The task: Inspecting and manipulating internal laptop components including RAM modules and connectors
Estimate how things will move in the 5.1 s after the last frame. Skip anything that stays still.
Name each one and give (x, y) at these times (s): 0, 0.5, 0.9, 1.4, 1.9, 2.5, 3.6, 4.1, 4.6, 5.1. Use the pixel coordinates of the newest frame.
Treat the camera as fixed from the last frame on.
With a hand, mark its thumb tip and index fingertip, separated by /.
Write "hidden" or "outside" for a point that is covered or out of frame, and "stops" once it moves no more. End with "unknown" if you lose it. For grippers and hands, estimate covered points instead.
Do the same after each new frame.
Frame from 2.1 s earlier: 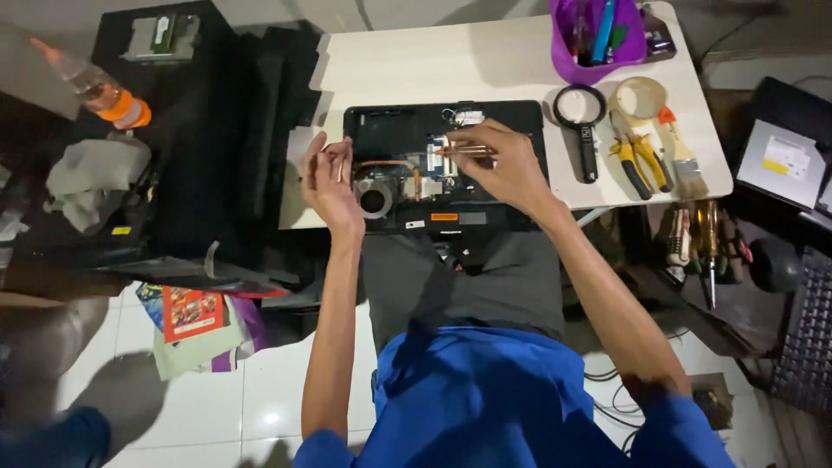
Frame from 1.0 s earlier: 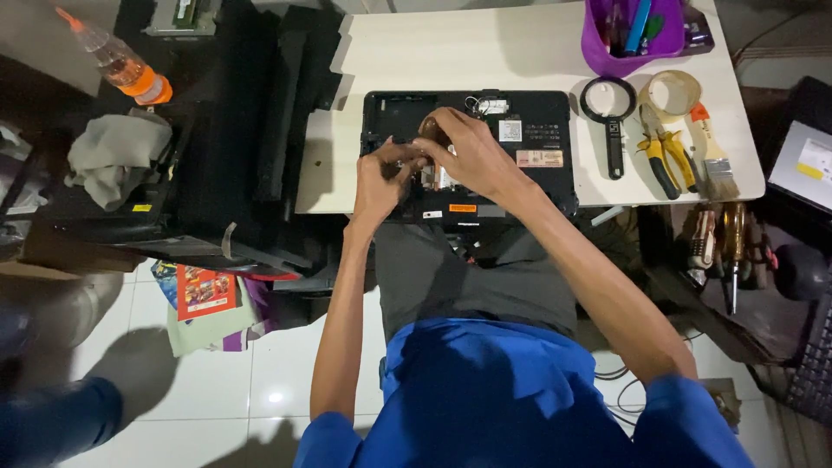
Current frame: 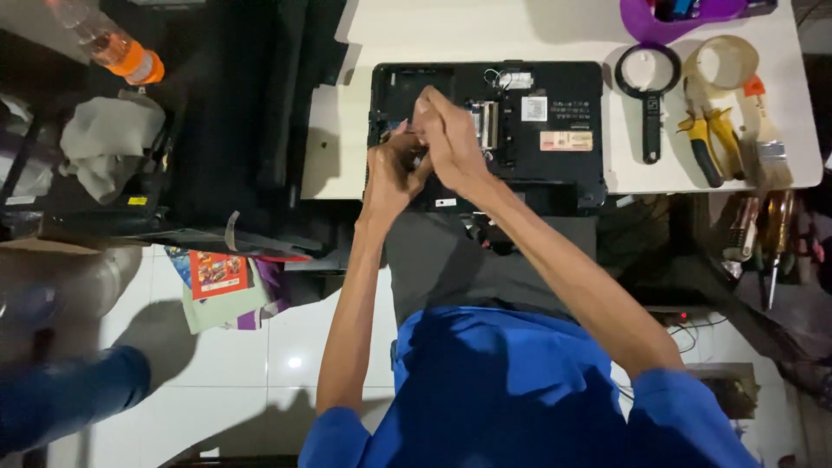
amber-handled screwdriver: (422, 133) (430, 119) (431, 123) (436, 123) (441, 130) (442, 129) (438, 128) stops
right hand: (424, 104)/(425, 126) (411, 111)/(413, 114) (424, 127)/(411, 105) (423, 131)/(405, 105) (424, 131)/(411, 114) (431, 125)/(418, 110) (427, 124)/(417, 108) (422, 125)/(413, 103) (426, 122)/(413, 107) (429, 126)/(410, 105)

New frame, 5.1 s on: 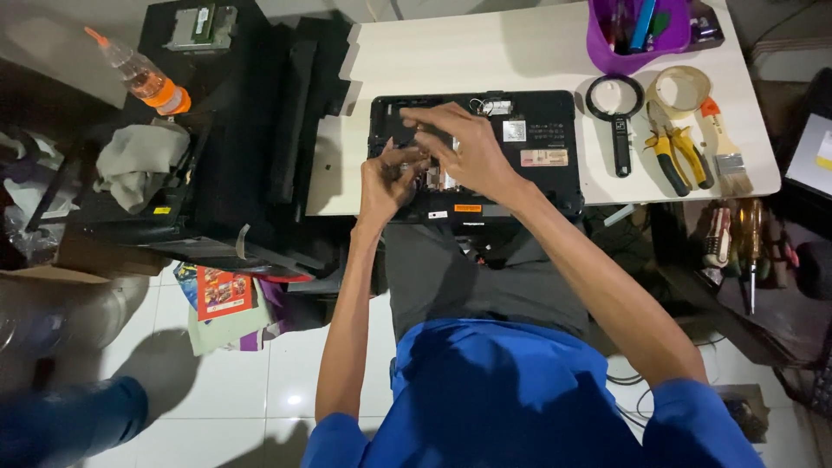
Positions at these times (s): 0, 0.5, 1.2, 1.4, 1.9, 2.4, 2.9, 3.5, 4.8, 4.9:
amber-handled screwdriver: (424, 140) (424, 140) (425, 140) (423, 138) (425, 138) (430, 142) (435, 139) (440, 138) (458, 128) (459, 127)
left hand: (426, 163)/(428, 154) (425, 163)/(426, 159) (428, 163)/(426, 157) (428, 163)/(428, 160) (426, 163)/(430, 161) (420, 163)/(424, 158) (411, 160)/(423, 148) (410, 161)/(422, 147) (429, 163)/(431, 158) (429, 162)/(430, 158)
right hand: (418, 138)/(400, 119) (419, 136)/(400, 121) (415, 144)/(404, 123) (418, 143)/(406, 117) (415, 148)/(404, 114) (418, 158)/(417, 135) (424, 154)/(423, 137) (433, 147)/(430, 122) (451, 132)/(453, 106) (451, 132)/(453, 107)

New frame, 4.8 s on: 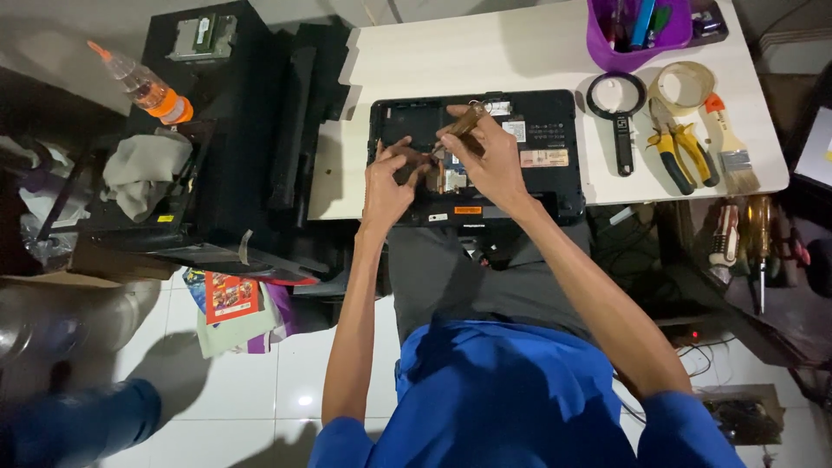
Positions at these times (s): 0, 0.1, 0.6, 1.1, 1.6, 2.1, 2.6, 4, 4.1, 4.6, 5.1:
amber-handled screwdriver: (455, 131) (456, 131) (438, 161) (438, 175) (622, 104) (642, 98) hidden (477, 136) (450, 140) (427, 154) (427, 159)
left hand: (428, 166)/(429, 162) (428, 165)/(429, 162) (419, 162)/(425, 161) (430, 166)/(437, 168) (434, 165)/(438, 152) (433, 166)/(435, 154) (431, 163)/(431, 155) (413, 164)/(421, 161) (418, 167)/(426, 160) (430, 181)/(427, 174) (428, 180)/(429, 179)
right hand: (448, 136)/(449, 110) (447, 136)/(449, 110) (440, 168)/(428, 152) (443, 176)/(436, 161) (607, 115)/(616, 103) (629, 107)/(640, 101) (793, 166)/(812, 164) (469, 150)/(459, 145) (440, 153)/(442, 145) (415, 166)/(421, 153) (411, 171)/(427, 154)

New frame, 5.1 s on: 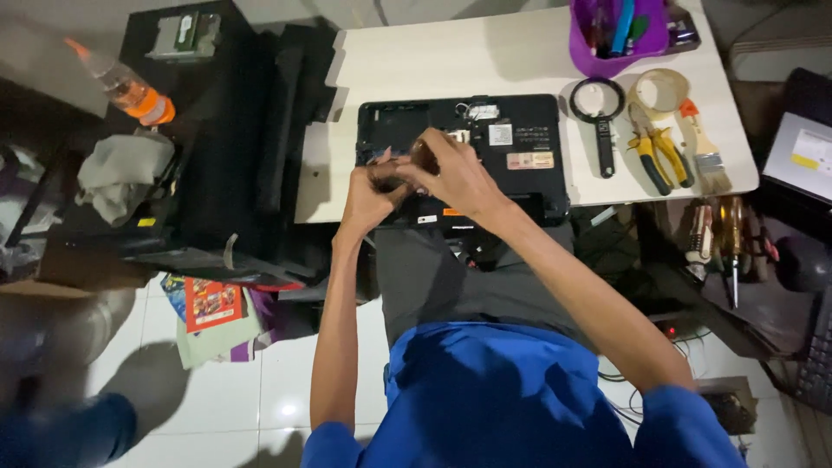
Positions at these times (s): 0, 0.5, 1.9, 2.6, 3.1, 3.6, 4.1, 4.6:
amber-handled screwdriver: (419, 159) (399, 169) (415, 160) (407, 162) (402, 161) (409, 156) stops
left hand: (419, 180)/(420, 178) (412, 185)/(413, 187) (420, 182)/(420, 182) (413, 179)/(406, 197) (419, 179)/(417, 180) (429, 178)/(407, 198) stops
right hand: (402, 171)/(418, 154) (393, 156)/(389, 152) (400, 160)/(398, 146) (401, 154)/(389, 143) (400, 156)/(386, 138) stops

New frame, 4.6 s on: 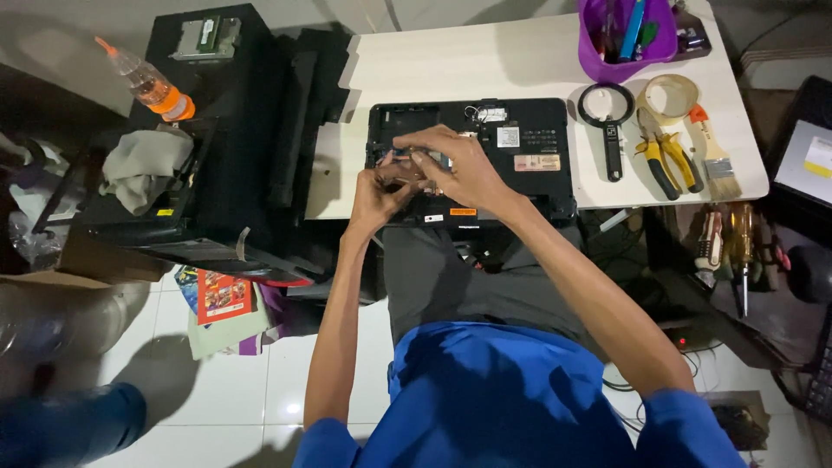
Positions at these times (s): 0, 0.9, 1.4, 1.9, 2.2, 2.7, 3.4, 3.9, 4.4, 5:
left hand: (429, 178)/(418, 190) (423, 179)/(422, 182) (421, 178)/(416, 188) (417, 179)/(414, 192) (418, 174)/(417, 187) (424, 172)/(423, 168) (408, 168)/(423, 160) (423, 178)/(429, 173) (424, 175)/(424, 176) (428, 180)/(425, 182)
right hand: (411, 158)/(395, 141) (407, 161)/(394, 138) (403, 163)/(395, 142) (406, 160)/(395, 136) (411, 166)/(401, 134) (413, 174)/(410, 150) (417, 164)/(416, 146) (418, 166)/(420, 148) (409, 173)/(404, 149) (414, 167)/(407, 136)

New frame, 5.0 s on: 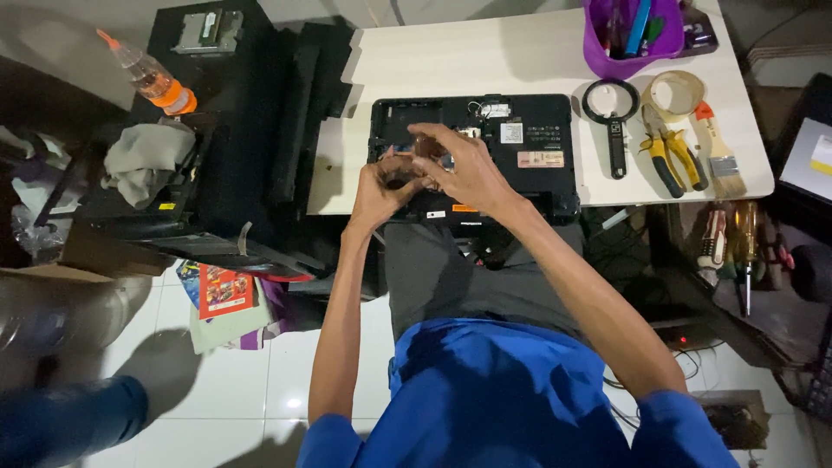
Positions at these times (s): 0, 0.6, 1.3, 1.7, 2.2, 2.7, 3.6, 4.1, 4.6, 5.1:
amber-handled screwdriver: (422, 151) (422, 151) (425, 154) (421, 154) (422, 154) (424, 153) (436, 137) (445, 163) (505, 138) (625, 106)
left hand: (431, 176)/(427, 178) (422, 173)/(425, 178) (426, 173)/(427, 175) (427, 171)/(428, 167) (417, 177)/(422, 172) (425, 176)/(424, 172) (434, 180)/(429, 164) (427, 157)/(423, 183) (482, 148)/(492, 152) (403, 141)/(403, 126)
right hand: (416, 163)/(410, 131) (409, 163)/(406, 132) (414, 166)/(413, 139) (409, 165)/(398, 129) (409, 165)/(405, 136) (412, 162)/(406, 133) (425, 143)/(424, 112) (441, 169)/(434, 150) (510, 142)/(510, 137) (610, 102)/(615, 100)

